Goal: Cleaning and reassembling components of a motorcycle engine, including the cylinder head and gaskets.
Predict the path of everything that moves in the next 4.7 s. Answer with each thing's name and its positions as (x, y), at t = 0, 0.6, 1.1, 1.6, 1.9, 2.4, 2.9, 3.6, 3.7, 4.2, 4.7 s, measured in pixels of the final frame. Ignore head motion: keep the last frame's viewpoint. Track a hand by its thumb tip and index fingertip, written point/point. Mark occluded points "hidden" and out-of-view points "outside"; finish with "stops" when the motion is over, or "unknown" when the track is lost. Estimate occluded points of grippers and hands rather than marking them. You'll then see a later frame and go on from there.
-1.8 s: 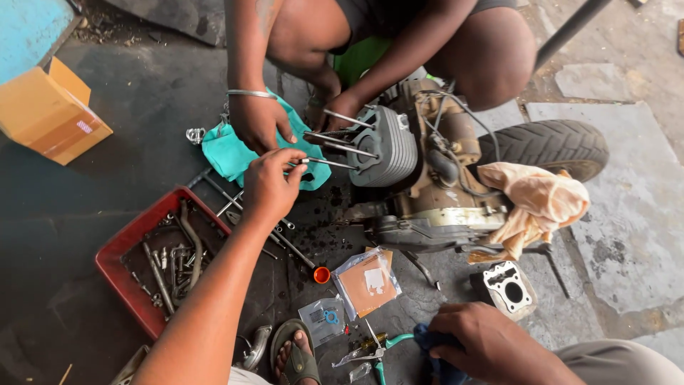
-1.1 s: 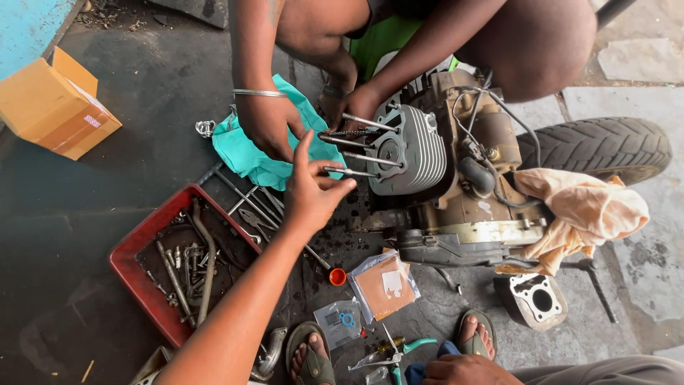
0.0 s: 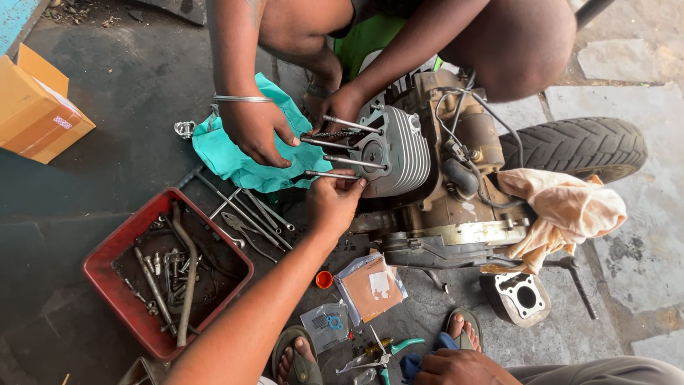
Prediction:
dark blue rag: (423, 358) (421, 357) (420, 351) (416, 352) (415, 351) (424, 361) (420, 356) (432, 343) (413, 346) (469, 253) (453, 312)
left hand: (365, 182)/(361, 179) (365, 178)/(363, 185) (363, 173)/(362, 186) (360, 180)/(357, 181) (356, 178)/(355, 177) (356, 177)/(354, 179) (358, 177)/(353, 177) (392, 315)/(426, 308) (393, 290)/(425, 288) (525, 355)/(507, 236) (479, 291)/(470, 205)
right hand: outside/(430, 381) (423, 374)/(432, 376) (436, 357)/(439, 356) (445, 342)/(448, 333) (441, 343)/(441, 337) outside outside (449, 347)/(443, 319) (431, 375)/(424, 337) (509, 234)/(490, 220) (446, 282)/(441, 267)

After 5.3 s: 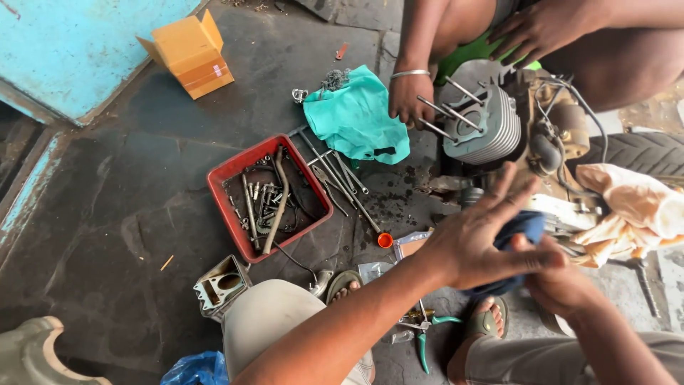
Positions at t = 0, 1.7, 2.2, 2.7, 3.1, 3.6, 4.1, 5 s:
dark blue rag: (513, 244) hidden hidden (440, 308) (477, 279) stops
metal cylinder head with intake pipe: (318, 284) (270, 337) (282, 345) (287, 289) (272, 274) (263, 152) (345, 243) (346, 222)
teal-handled long-nose pliers: (424, 324) (424, 324) (424, 324) (424, 324) (424, 324) (416, 302) (438, 237) (537, 253)
left hand: (542, 263)/(523, 177) (319, 294)/(299, 279) (314, 290)/(295, 280) (304, 301)/(285, 310) (249, 247)/(248, 256) (134, 105)/(167, 125) (218, 194)/(260, 211) (261, 197)/(284, 181)

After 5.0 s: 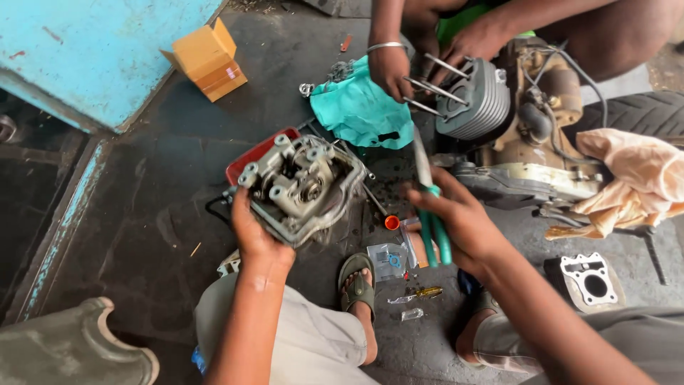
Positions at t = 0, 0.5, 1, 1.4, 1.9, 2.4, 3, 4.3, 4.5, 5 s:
teal-handled long-nose pliers: (429, 195) (417, 229) (407, 218) (407, 217) (410, 220) (409, 227) (404, 240) (394, 272) (402, 272) (402, 265)
left hand: (246, 181)/(267, 166) (234, 180)/(255, 163) (236, 187)/(260, 166) (237, 188)/(261, 166) (238, 189)/(260, 167) (240, 187)/(268, 166) (243, 188)/(269, 172) (230, 192)/(264, 170) (229, 192)/(263, 169) (243, 187)/(278, 165)
right hand: (411, 208)/(410, 190) (440, 269)/(424, 235) (426, 270)/(406, 215) (422, 270)/(405, 214) (424, 270)/(406, 216) (405, 269)/(403, 221) (396, 283)/(394, 234) (392, 308)/(380, 320) (408, 315)/(377, 309) (408, 298)/(386, 296)

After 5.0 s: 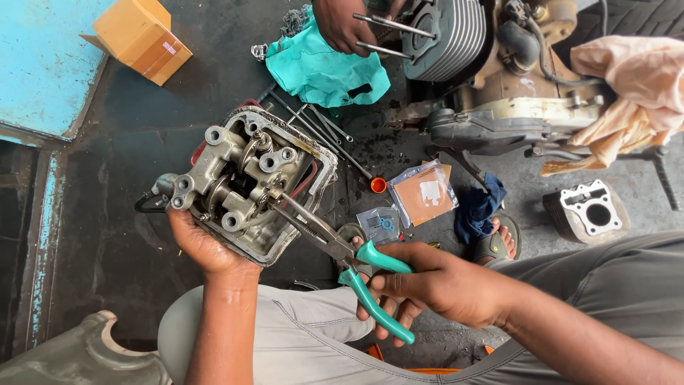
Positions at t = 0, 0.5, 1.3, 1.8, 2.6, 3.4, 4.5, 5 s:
dark blue rag: (480, 209) (480, 209) (480, 209) (480, 209) (480, 209) (480, 209) (464, 216) (329, 198)
metal cylinder head with intake pipe: (254, 184) (255, 182) (257, 188) (259, 186) (271, 184) (262, 182) (311, 169) (325, 160)
teal-handled long-nose pliers: (345, 257) (342, 259) (350, 288) (341, 263) (361, 264) (379, 237) (404, 284) (404, 284)
left hand: (172, 188)/(211, 154) (171, 188)/(208, 154) (170, 195)/(210, 162) (175, 192)/(207, 160) (180, 189)/(201, 161) (187, 189)/(207, 163) (240, 166)/(227, 139) (311, 170)/(286, 127)
right hand: (379, 279)/(358, 278) (386, 261)/(349, 287) (379, 267)/(352, 320) (351, 333)/(369, 245) (391, 319)/(348, 279) (414, 270)/(386, 217) (485, 211)/(489, 190) (349, 193)/(344, 160)

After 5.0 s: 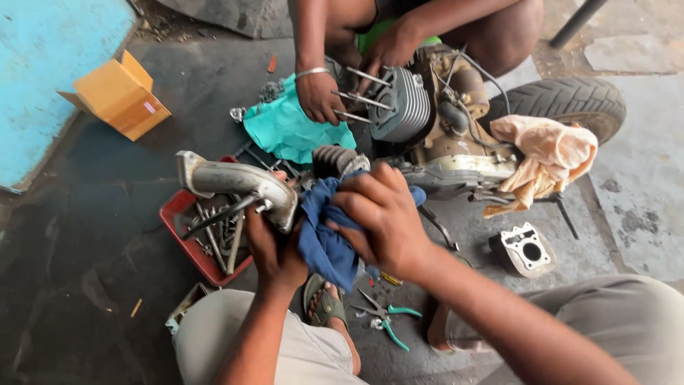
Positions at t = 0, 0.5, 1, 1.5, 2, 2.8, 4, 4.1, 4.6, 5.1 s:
dark blue rag: (331, 230) (450, 188) (349, 230) (354, 243) (426, 212) (352, 263) (415, 205) (374, 192) (427, 253) (394, 237)
metal cylinder head with intake pipe: (310, 203) (336, 224) (326, 224) (327, 229) (342, 242) (336, 246) (335, 254) (337, 254) (335, 237) (322, 219)
left hand: (301, 211)/(275, 174) (298, 221)/(277, 180) (314, 217)/(298, 179) (314, 231)/(292, 188) (324, 250)/(306, 196) (327, 249)/(314, 201) (266, 221)/(275, 190) (264, 217)/(267, 188) (266, 215)/(261, 187) (246, 200)/(252, 179)
right hand: (333, 231)/(332, 202) (458, 181)/(450, 163) (367, 248)/(340, 213) (385, 254)/(334, 243) (434, 246)/(387, 221) (392, 266)/(338, 247) (425, 228)/(388, 194) (393, 224)/(353, 185) (427, 252)/(408, 237) (402, 245)/(383, 209)

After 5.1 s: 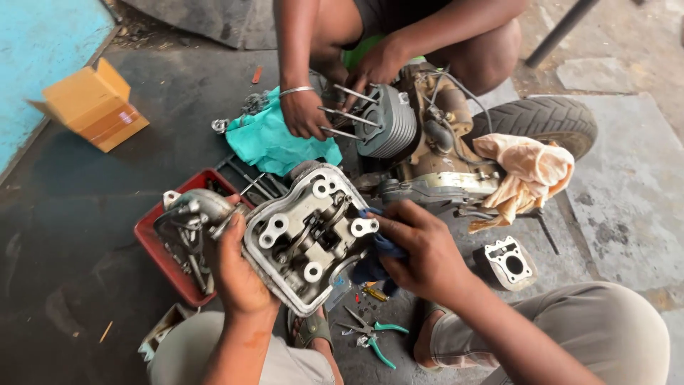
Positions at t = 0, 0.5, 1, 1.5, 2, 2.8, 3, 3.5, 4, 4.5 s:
dark blue rag: (381, 251) (368, 220) (341, 260) (350, 277) (273, 241) (273, 243) (354, 235) (401, 253) (411, 253) (408, 270)
metal cylinder head with intake pipe: (308, 235) (295, 230) (294, 214) (294, 204) (291, 190) (292, 190) (281, 203) (292, 226) (277, 232) (288, 231)
left hand: (230, 219)/(236, 197) (221, 218)/(219, 199) (219, 213)/(215, 198) (219, 210)/(206, 193) (225, 208)/(211, 193) (231, 205)/(205, 188) (210, 209)/(191, 193) (206, 228)/(211, 203) (205, 232)/(236, 204) (212, 234)/(243, 207)
right hand: (388, 258)/(369, 223) (386, 242)/(365, 206) (351, 260)/(333, 224) (355, 243)/(344, 229) (286, 276)/(264, 229) (294, 276)/(279, 228) (352, 270)/(351, 231) (413, 246)/(415, 227) (414, 252)/(417, 231) (413, 265)/(415, 244)

